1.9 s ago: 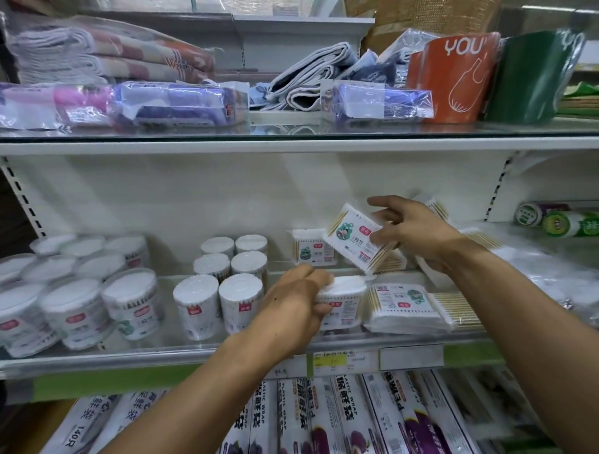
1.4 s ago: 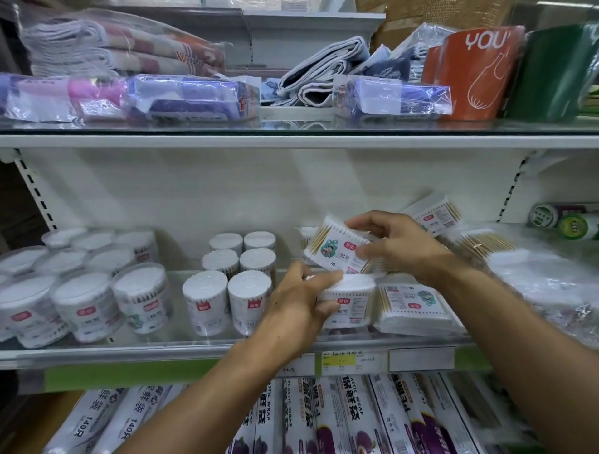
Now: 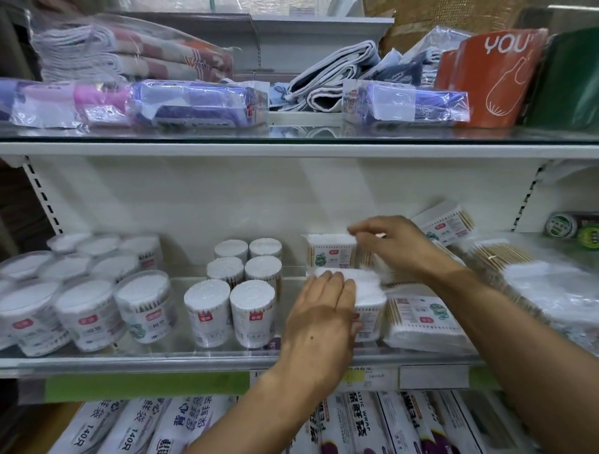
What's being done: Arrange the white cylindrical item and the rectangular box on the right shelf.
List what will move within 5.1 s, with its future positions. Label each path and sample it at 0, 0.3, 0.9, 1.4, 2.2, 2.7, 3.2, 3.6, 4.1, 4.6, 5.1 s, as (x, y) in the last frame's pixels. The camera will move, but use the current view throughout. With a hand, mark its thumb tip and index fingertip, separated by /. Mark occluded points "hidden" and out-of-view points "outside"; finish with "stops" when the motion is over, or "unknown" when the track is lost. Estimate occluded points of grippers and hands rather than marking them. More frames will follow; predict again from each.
wide rectangular cotton swab pack: (331, 252) (329, 251) (327, 224) (334, 253) (337, 266) (350, 264) stops
wide rectangular cotton swab pack: (444, 225) (444, 225) (444, 225) (444, 225) (444, 225) (444, 225) (443, 219) (375, 212) (340, 230) (334, 246) (331, 252)
left hand: (353, 335)/(345, 287) (348, 334)/(347, 287) (355, 334)/(348, 287) (352, 332)/(347, 286) (367, 319)/(357, 253) (377, 309)/(357, 251) stops
right hand: (357, 232)/(345, 225) (337, 244)/(333, 239) (342, 222)/(344, 214) (347, 247)/(340, 235) (348, 262)/(334, 259) (479, 210)/(476, 186) (452, 214)/(456, 183) (390, 206)/(391, 189) (355, 223)/(356, 213) (351, 243)/(349, 235) (350, 245)/(352, 255)

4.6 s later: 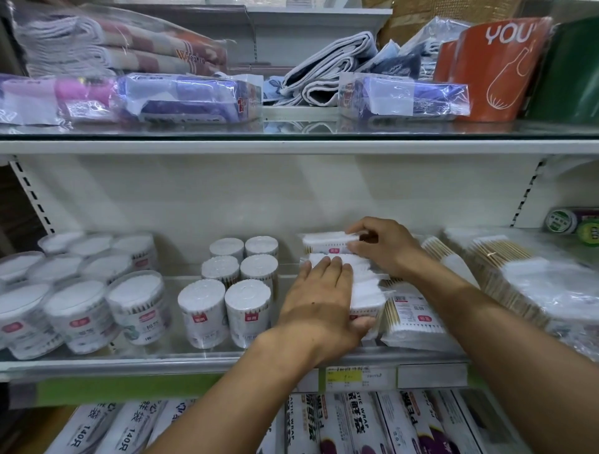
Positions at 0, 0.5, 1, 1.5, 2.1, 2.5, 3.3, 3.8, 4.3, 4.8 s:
wide rectangular cotton swab pack: (330, 244) (328, 251) (343, 252) stops
wide rectangular cotton swab pack: (415, 318) (415, 318) (415, 318) (415, 318) (423, 315) (430, 283) (430, 289) (419, 318) stops
left hand: (375, 309)/(352, 250) (374, 309)/(351, 250) (377, 316)/(356, 250) (433, 324)/(420, 277) (427, 335)/(428, 283) (438, 311)/(448, 245) (411, 275)/(416, 234) (419, 307)/(426, 275) (404, 314)/(415, 293) (408, 313)/(414, 295)
right hand: (349, 241)/(347, 233) (348, 243)/(350, 253) (411, 211)/(399, 204) (434, 282)/(437, 250) (491, 273)/(487, 235) (469, 280)/(460, 247) (464, 284)/(467, 264) (447, 321)/(453, 300) (480, 266)/(470, 257) (392, 281)/(384, 250)

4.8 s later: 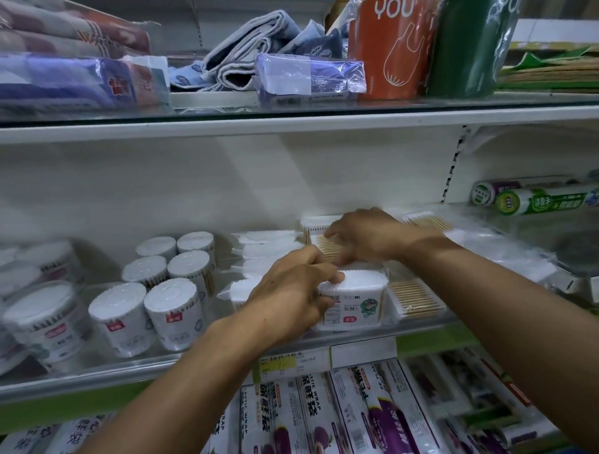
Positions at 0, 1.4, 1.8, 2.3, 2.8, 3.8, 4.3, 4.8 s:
wide rectangular cotton swab pack: hidden (386, 246) (389, 218) (361, 220) (361, 231) (348, 214) (343, 254) (342, 269)
left hand: (336, 294)/(342, 276) (333, 295)/(339, 273) (334, 294)/(340, 273) (341, 289)/(342, 274) (341, 292)/(337, 275) (334, 219)/(335, 189) (296, 250)/(305, 208) (344, 296)/(331, 232)
right hand: (328, 265)/(322, 235) (356, 220)/(366, 216) (383, 201)/(381, 171) (384, 224)/(376, 182) (377, 223)/(386, 189) (348, 201)/(348, 145) (356, 242)/(346, 232) (352, 256)/(347, 257)

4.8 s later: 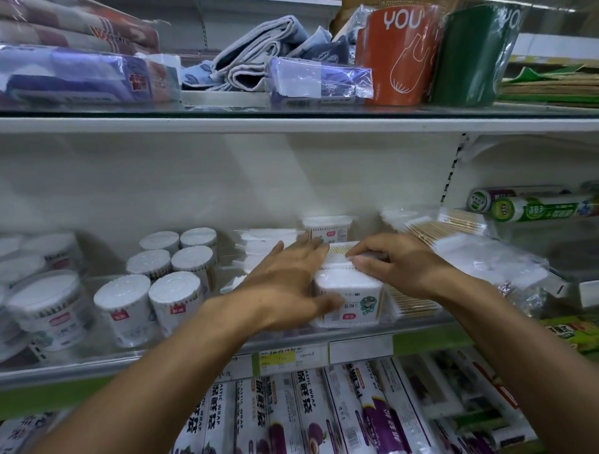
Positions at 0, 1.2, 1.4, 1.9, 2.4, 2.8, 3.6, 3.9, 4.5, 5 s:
wide rectangular cotton swab pack: (341, 250) (336, 250) (345, 248) (347, 212) (339, 208) (345, 234) (328, 249) stops
wide rectangular cotton swab pack: (328, 229) (328, 229) (328, 229) (328, 229) (328, 229) (328, 229) (328, 229) (328, 229) (327, 215) (323, 229)
left hand: (345, 293)/(333, 232) (345, 297)/(333, 243) (346, 298)/(334, 239) (333, 239)/(323, 200) (317, 197)/(319, 182) (276, 229)/(288, 207) (278, 247)/(312, 226) (280, 252)/(316, 236) stops
right hand: (353, 255)/(348, 257) (351, 254)/(339, 248) (363, 250)/(353, 242) (373, 207)/(366, 205) (364, 188)/(354, 178) (357, 220)/(347, 213) (333, 248)/(329, 246) (348, 210)/(340, 204) (344, 221)/(344, 206) (340, 236)/(329, 219)

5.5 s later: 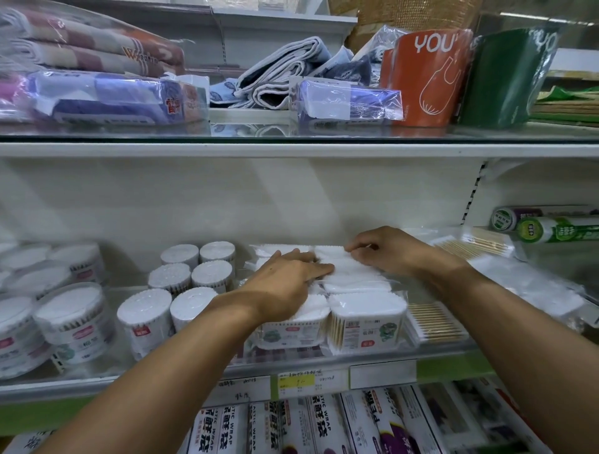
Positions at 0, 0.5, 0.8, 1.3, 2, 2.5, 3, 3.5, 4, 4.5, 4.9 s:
small cotton swab pack: (434, 323) (434, 323) (434, 323) (434, 323) (444, 319) (461, 244) (466, 251) (443, 295) (443, 315) stops
left hand: (304, 269)/(335, 256) (323, 256)/(345, 238) (415, 285)/(423, 258) (440, 331)/(425, 333) (434, 309)/(437, 313) (448, 235)/(457, 248) (470, 267)/(461, 230) (463, 285)/(464, 260) (439, 302)/(464, 274) (444, 305)/(460, 268) (460, 301)/(453, 259)
right hand: (353, 249)/(344, 250) (368, 235)/(358, 222) (432, 232)/(415, 214) (529, 251)/(506, 233) (561, 269)/(539, 245) (550, 244)/(530, 219) (505, 248)/(499, 240) (504, 255)/(494, 236) (514, 267)/(500, 249) (477, 247)/(470, 228) (443, 266)/(443, 229)

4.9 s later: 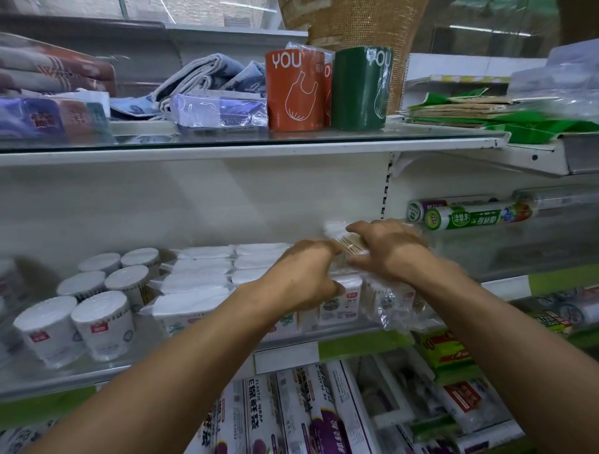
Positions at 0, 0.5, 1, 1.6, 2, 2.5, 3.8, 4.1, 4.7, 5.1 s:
small cotton swab pack: (352, 243) (359, 219) (333, 223) (327, 197) (328, 216) (338, 261) (334, 270) stops
left hand: (345, 284)/(344, 247) (323, 231)/(320, 206) (313, 210)/(318, 205) (315, 221)/(307, 205) (312, 202)/(325, 198) (329, 253)/(340, 260) (334, 285)/(336, 275) (338, 291)/(336, 278) (345, 268)/(343, 259) (330, 246)/(332, 237)
right hand: (343, 255)/(347, 222) (384, 205)/(378, 196) (360, 211)/(351, 206) (346, 203)/(346, 194) (357, 210)/(370, 181) (341, 303)/(336, 223) (334, 292)/(338, 261) (340, 302)/(338, 258) (387, 226)/(389, 216) (388, 237)/(387, 230)

